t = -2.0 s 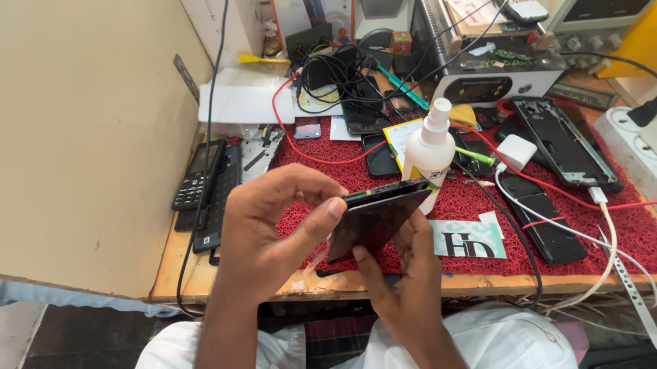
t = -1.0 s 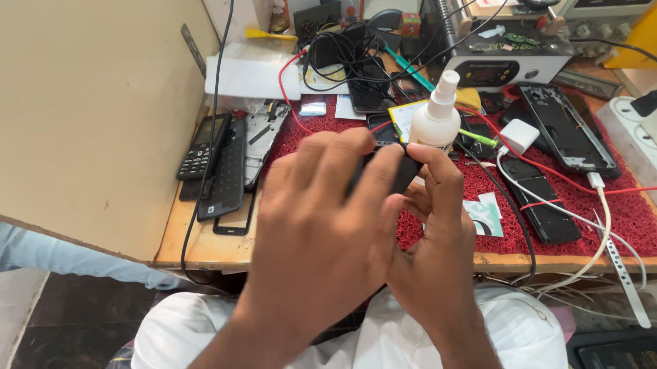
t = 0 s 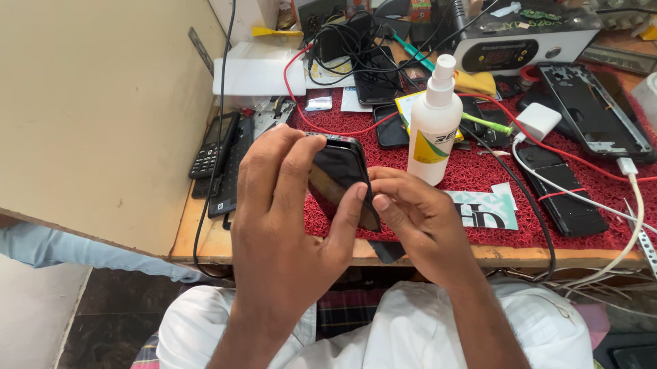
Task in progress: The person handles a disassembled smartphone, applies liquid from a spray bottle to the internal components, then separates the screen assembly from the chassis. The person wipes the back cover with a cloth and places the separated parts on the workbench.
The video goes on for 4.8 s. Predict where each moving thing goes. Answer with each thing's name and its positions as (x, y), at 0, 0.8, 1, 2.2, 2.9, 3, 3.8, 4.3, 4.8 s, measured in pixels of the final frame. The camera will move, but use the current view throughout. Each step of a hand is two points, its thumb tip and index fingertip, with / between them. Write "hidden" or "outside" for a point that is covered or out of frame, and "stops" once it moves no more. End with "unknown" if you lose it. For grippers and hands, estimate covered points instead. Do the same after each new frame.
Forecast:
black smartphone chassis: (347, 182) (339, 193) (330, 187) (330, 186) (331, 176) (332, 178) (347, 178) (354, 179) (347, 178)
phone screen assembly with orange flex cable: (339, 189) (319, 188) (307, 183) (325, 192) (327, 183) (327, 185) (343, 185) (350, 187) (344, 187)
white spray bottle with yellow label: (433, 128) (433, 128) (433, 128) (433, 128) (433, 128) (433, 128) (433, 128) (431, 123) (493, 247)
small clear plastic sheet: hidden (290, 178) (284, 178) hidden (316, 190) (318, 190) hidden hidden hidden
left hand: (356, 187)/(316, 138) (319, 168)/(295, 145) (311, 165)/(291, 140) (283, 155)/(272, 136) (291, 156)/(277, 154) (290, 157)/(278, 155) (301, 155)/(292, 153) (305, 156)/(299, 153) (302, 155)/(294, 153)
right hand: (380, 203)/(368, 190) (355, 210)/(348, 199) (351, 222)/(347, 206) (366, 239)/(362, 217) (369, 203)/(361, 187) (368, 204)/(362, 187) (373, 213)/(382, 186) (395, 131)/(440, 66) (444, 244)/(430, 155)

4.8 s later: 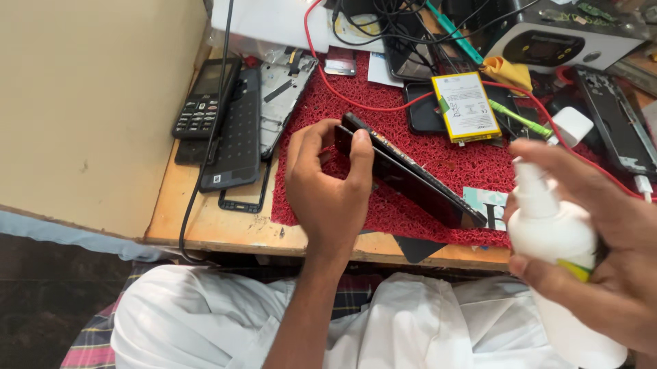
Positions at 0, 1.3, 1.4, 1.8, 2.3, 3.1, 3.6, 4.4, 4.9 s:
black smartphone chassis: (414, 170) (401, 171) (401, 171) (395, 169) (399, 172) (413, 172) (418, 172) (422, 173) (425, 171)
phone screen assembly with orange flex cable: (408, 180) (390, 185) (391, 185) (386, 185) (390, 185) (402, 185) (408, 185) (412, 186) (415, 184)
white spray bottle with yellow label: (560, 264) (516, 196) (510, 193) (494, 180) (497, 185) (506, 199) (510, 206) (508, 211) (512, 216)
left hand: (360, 133)/(343, 127) (355, 133)/(338, 126) (355, 134)/(341, 129) (354, 133)/(337, 126) (359, 136)/(345, 132) (366, 137)/(349, 126) (371, 136)/(354, 127) stops
right hand: (521, 261)/(530, 157) (491, 238)/(416, 158) (488, 231)/(412, 154) (476, 217)/(404, 149) (477, 218)/(414, 154) (506, 235)/(434, 166) (489, 246)/(444, 174) (489, 248)/(445, 174) (495, 250)/(448, 179)

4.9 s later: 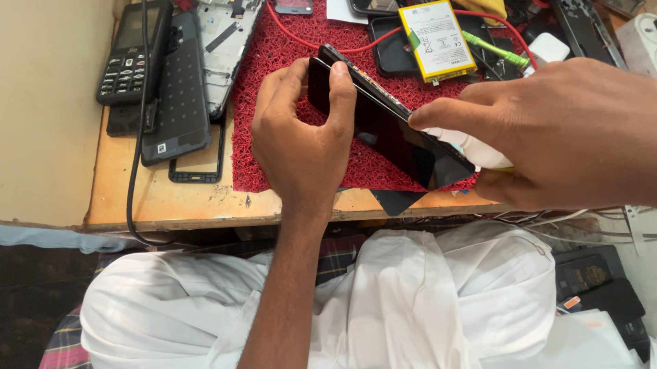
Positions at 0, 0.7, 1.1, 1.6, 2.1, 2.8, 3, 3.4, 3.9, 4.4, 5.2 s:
black smartphone chassis: (398, 110) (395, 106) (395, 109) (397, 110) (397, 111) (380, 112) (380, 113) (410, 116) (436, 68) (481, 80) (506, 76)
phone screen assembly with orange flex cable: (388, 126) (387, 122) (387, 124) (386, 126) (388, 127) (371, 124) (367, 114) (393, 110) (422, 65) (460, 84) (464, 96)
white spray bottle with yellow label: (493, 154) (499, 153) (499, 154) (514, 42) (524, 20) stops
left hand: (338, 70)/(316, 61) (338, 66)/(315, 60) (338, 68)/(317, 61) (338, 67)/(315, 61) (338, 68)/(313, 58) (329, 76)/(323, 62) (331, 77)/(322, 53) (373, 77)/(353, 28) (435, 102)/outside (463, 132)/(496, 25) (468, 153)/(522, 39)
right hand: (478, 190)/(425, 119) (492, 184)/(427, 114) (492, 187)/(432, 119) (509, 34)/outside (485, 121)/(474, 123) (409, 130)/(405, 126) (394, 127)/(413, 76) (406, 134)/(419, 45) (423, 151)/(467, 5) (451, 167)/(505, 15) (456, 172)/(526, 28)

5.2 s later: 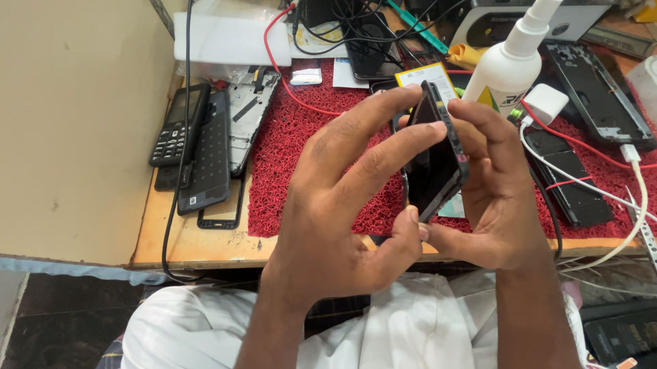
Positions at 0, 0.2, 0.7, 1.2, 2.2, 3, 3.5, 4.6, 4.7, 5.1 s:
black smartphone chassis: (437, 154) (438, 157) (440, 162) (438, 167) (454, 171) (463, 177) (467, 179) (479, 185) (479, 186) (486, 186)
phone screen assembly with orange flex cable: (406, 169) (403, 173) (397, 170) (379, 173) (373, 193) (358, 200) (341, 210) (329, 220) (329, 219) (328, 211)
left hand: (407, 217)/(423, 137) (407, 222)/(419, 141) (406, 227)/(410, 146) (398, 228)/(394, 158) (385, 235)/(368, 161) (369, 241)/(341, 173) (350, 249)/(314, 183) (326, 257)/(279, 187) (325, 256)/(277, 186) (321, 252)/(264, 168)
right hand: (417, 228)/(459, 112) (416, 229)/(464, 108) (418, 237)/(474, 106) (413, 239)/(479, 104) (426, 241)/(493, 108) (436, 246)/(508, 114) (435, 247)/(513, 116) (445, 248)/(531, 119) (446, 248)/(531, 119) (446, 245)/(539, 129)

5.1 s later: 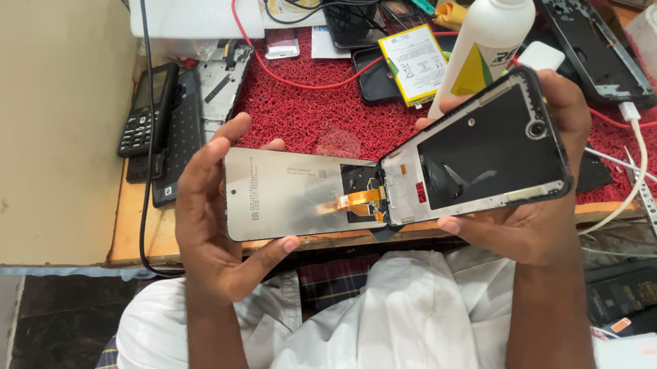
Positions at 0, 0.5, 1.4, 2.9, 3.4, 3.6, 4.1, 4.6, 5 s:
black smartphone chassis: (476, 154) (491, 161) (501, 172) (516, 175) (516, 194) (517, 201) (529, 207) (547, 224) (578, 250)
phone screen assembly with orange flex cable: (304, 194) (302, 190) (306, 187) (328, 176) stops
left hand: (301, 238)/(225, 149) (285, 237)/(235, 135) (281, 231)/(252, 129) (371, 218)/(346, 132) (369, 218)/(342, 135) (367, 220)/(340, 135) (367, 218)/(340, 133) (369, 219)/(340, 134) (372, 223)/(346, 138)
right hand: (435, 221)/(535, 83) (445, 218)/(566, 101) (462, 218)/(605, 124) (454, 223)/(616, 133) (450, 230)/(594, 144) (456, 239)/(567, 150) (457, 239)/(545, 156) (476, 252)/(564, 178) (515, 286)/(610, 196)

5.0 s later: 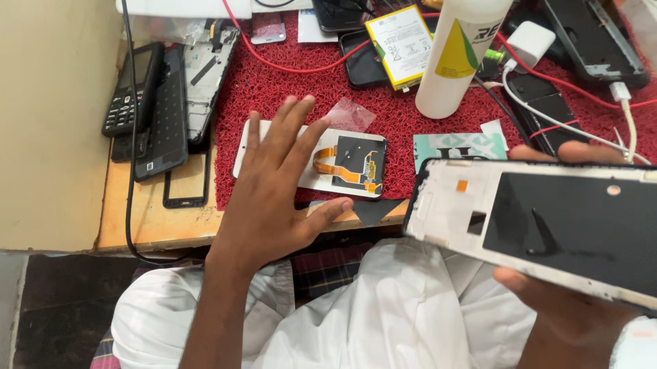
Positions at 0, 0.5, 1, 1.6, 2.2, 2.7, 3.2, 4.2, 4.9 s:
black smartphone chassis: (554, 223) (583, 295) (633, 342) (605, 321) outside (655, 324) (561, 315) (343, 103) (342, 112)
left hand: (354, 205)/(325, 117) (421, 362)/(415, 319) outside/(597, 364) outside/(379, 265) (345, 320)/(321, 264) outside outside (306, 124)/(228, 13) (257, 6)/outside
right hand: (492, 262)/(586, 168) (527, 326)/(614, 223) outside outside outside outside outside/(654, 258) (322, 158)/(372, 25) outside

